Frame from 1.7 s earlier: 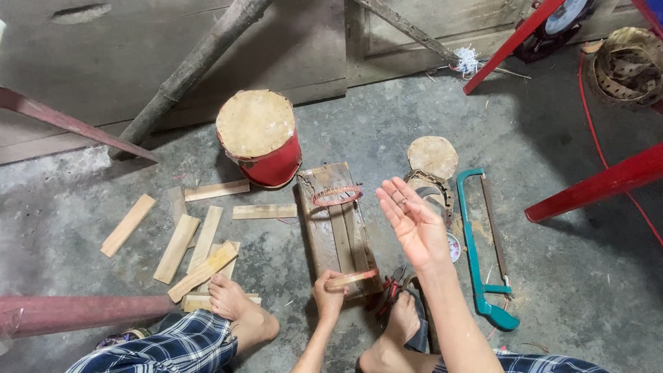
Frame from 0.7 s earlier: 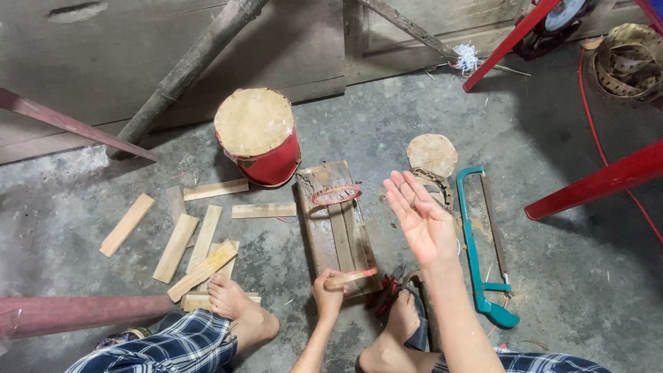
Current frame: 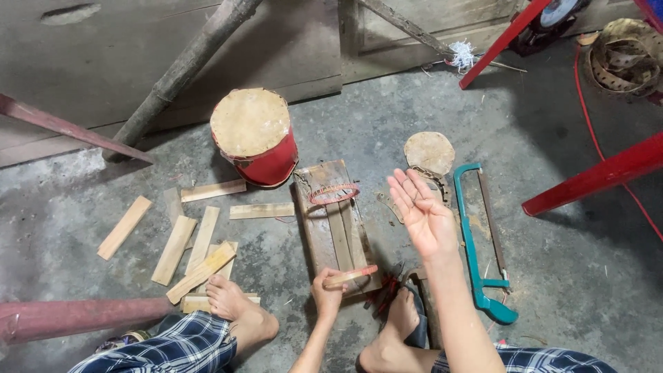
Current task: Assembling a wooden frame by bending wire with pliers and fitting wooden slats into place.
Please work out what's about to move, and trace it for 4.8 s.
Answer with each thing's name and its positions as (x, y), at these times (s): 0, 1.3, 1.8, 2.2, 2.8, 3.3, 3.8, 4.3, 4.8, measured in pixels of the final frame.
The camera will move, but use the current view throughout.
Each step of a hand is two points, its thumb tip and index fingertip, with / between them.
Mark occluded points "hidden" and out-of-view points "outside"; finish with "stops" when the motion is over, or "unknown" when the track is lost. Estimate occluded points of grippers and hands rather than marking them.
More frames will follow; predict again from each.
right hand: (415, 200)/(408, 173) (464, 232)/(459, 227) (437, 210)/(431, 204) (407, 197)/(383, 179) (407, 207)/(385, 177) (452, 237)/(454, 237) (462, 242)/(464, 232) (455, 248)/(447, 241) (444, 244)/(451, 244)

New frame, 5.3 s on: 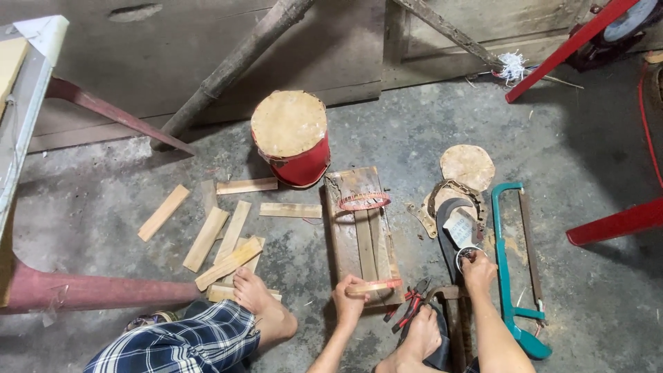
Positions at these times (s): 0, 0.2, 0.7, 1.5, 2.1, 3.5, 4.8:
right hand: (464, 256)/(469, 256) (469, 259)/(474, 254) (472, 258)/(472, 255) (479, 257)/(479, 254) (462, 222)/(467, 218) (475, 251)/(471, 249) (405, 283)/(399, 282)

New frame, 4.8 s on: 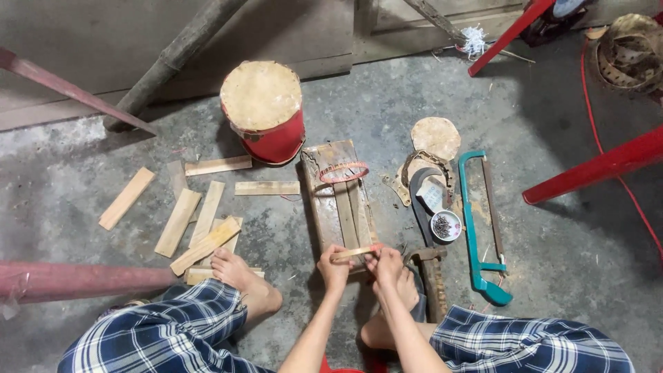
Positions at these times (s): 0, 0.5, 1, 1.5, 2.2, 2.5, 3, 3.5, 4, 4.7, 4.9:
wooden slat frame with two red hoops: (349, 211) (343, 198) stops
left hand: (347, 256)/(348, 252) (338, 242)/(340, 238) (339, 242)/(339, 235) (339, 239)/(341, 234) (339, 240)/(341, 234) (338, 240)/(340, 233) (337, 240)/(339, 233) (339, 237)/(340, 234) (339, 240)/(334, 235) (343, 240)/(342, 238) (343, 241)/(344, 234)
right hand: (384, 249)/(379, 248) (374, 231)/(367, 232) (371, 235)/(369, 235) (369, 235)/(371, 233) (351, 237)/(354, 237) (352, 237)/(356, 237) (349, 235)/(348, 237) (344, 234)/(344, 236) (347, 236)/(345, 235) (346, 233)/(344, 231) (346, 232)/(345, 229)

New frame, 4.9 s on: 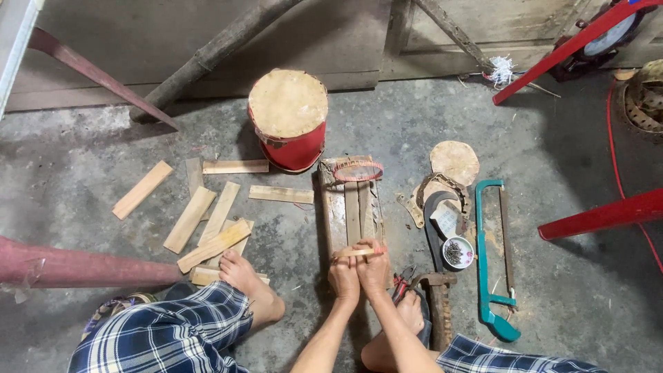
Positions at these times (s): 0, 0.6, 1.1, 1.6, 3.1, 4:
red-handled pliers: (401, 285) (401, 285) (401, 285) hidden (400, 275) (450, 245)
right hand: (357, 249)/(356, 246) (356, 250)/(357, 245) (354, 252)/(356, 251) (407, 267)/(404, 259) (404, 279)/(405, 281) (483, 240)/(437, 228)

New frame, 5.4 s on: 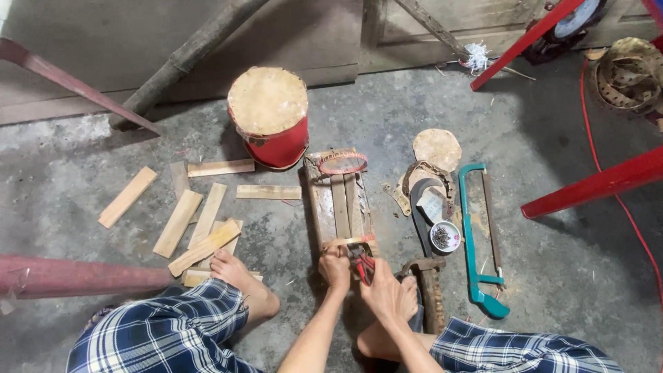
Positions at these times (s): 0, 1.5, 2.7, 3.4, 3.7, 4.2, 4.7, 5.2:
red-handled pliers: (363, 264) (364, 255) (363, 255) (354, 253) stops
left hand: (341, 246)/(342, 252) (342, 249)/(344, 255) (342, 250)/(343, 257) (344, 254)/(339, 256) (328, 244)/(321, 246) (325, 248)/(321, 247) stops
right hand: (366, 275)/(372, 267) (364, 264)/(370, 256) (358, 269)/(369, 250) (356, 270)/(362, 264) (356, 269)/(362, 263) (354, 271)/(363, 261) (349, 262)/(365, 258) (343, 268)/(365, 260)

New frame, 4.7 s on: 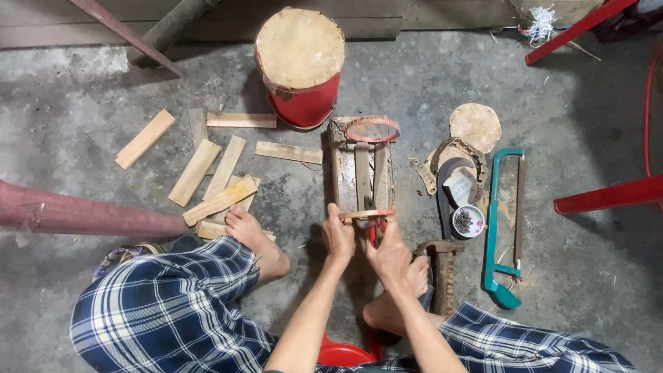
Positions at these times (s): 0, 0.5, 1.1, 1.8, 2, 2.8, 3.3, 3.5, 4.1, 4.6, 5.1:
wooden slat frame with two red hoops: (369, 173) (369, 173) (369, 173) (370, 174) (371, 173) (370, 174) (369, 159) (368, 155) (359, 158) (360, 164) (358, 157)
red-handled pliers: (375, 227) (373, 226) (372, 229) (375, 229) (383, 232) (407, 241) (400, 271) stops
left hand: (344, 218)/(340, 216) (346, 219)/(341, 215) (346, 219)/(341, 216) (346, 219)/(340, 215) (345, 217)/(340, 214) (353, 221)/(357, 212) (351, 192)/(354, 194) (358, 181)/(359, 184) (345, 158)/(348, 166) (377, 196)/(364, 162) (373, 194)/(376, 184)
right hand: (366, 235)/(383, 232) (358, 239)/(382, 235) (358, 242)/(382, 239) (360, 241)/(385, 236) (368, 242)/(392, 239) (396, 262)/(413, 250) (399, 234)/(409, 216) (388, 224)/(398, 200) (383, 206)/(401, 173) (385, 192)/(389, 165) (374, 196)/(383, 172)

